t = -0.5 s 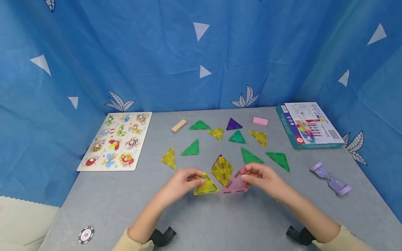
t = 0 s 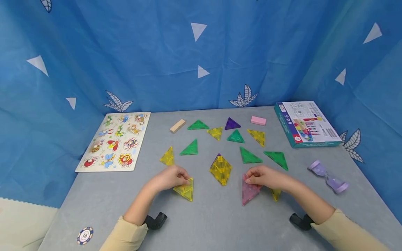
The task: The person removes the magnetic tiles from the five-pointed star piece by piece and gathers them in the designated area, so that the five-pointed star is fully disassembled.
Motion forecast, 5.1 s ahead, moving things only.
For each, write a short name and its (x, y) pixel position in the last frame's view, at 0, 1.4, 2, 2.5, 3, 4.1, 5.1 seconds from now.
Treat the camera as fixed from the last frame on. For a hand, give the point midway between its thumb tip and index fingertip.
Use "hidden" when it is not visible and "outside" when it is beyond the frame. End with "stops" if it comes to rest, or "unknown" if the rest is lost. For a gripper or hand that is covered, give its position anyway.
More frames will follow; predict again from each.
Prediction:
yellow triangular magnetic tile: (185, 190) (177, 199) stops
yellow triangular magnetic tile: (225, 168) (223, 166) (226, 173) (227, 157) (215, 158) stops
yellow triangular magnetic tile: (219, 172) (217, 177) (216, 180) (213, 182) (209, 190) (224, 178) (212, 222)
purple triangular magnetic tile: (219, 155) hidden (219, 169) (219, 175) (215, 182) (226, 168) (216, 186)
left hand: (189, 185) (218, 163) (216, 167) (213, 172) (210, 176) (220, 183) (217, 219)
right hand: (248, 184) (219, 170) (222, 170) (222, 151) (209, 149) (228, 175) (216, 181)

